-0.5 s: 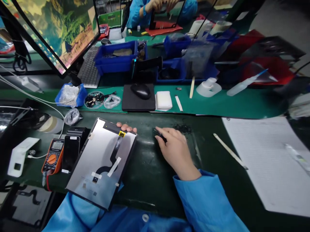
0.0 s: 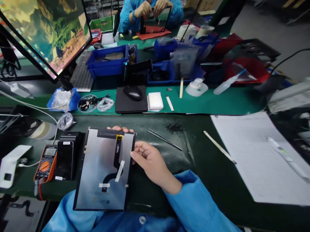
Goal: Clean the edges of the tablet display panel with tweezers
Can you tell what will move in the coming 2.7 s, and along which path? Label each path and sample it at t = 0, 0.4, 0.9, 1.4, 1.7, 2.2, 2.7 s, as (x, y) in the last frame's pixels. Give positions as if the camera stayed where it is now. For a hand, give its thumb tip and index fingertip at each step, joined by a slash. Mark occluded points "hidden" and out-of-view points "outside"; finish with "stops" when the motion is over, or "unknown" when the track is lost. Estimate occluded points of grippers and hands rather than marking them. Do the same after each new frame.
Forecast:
tablet display panel: (105, 169) (113, 178) (122, 179) stops
right hand: (129, 152)/(130, 150) (138, 144)/(134, 148) (139, 147)/(138, 151) (140, 147)/(137, 148) stops

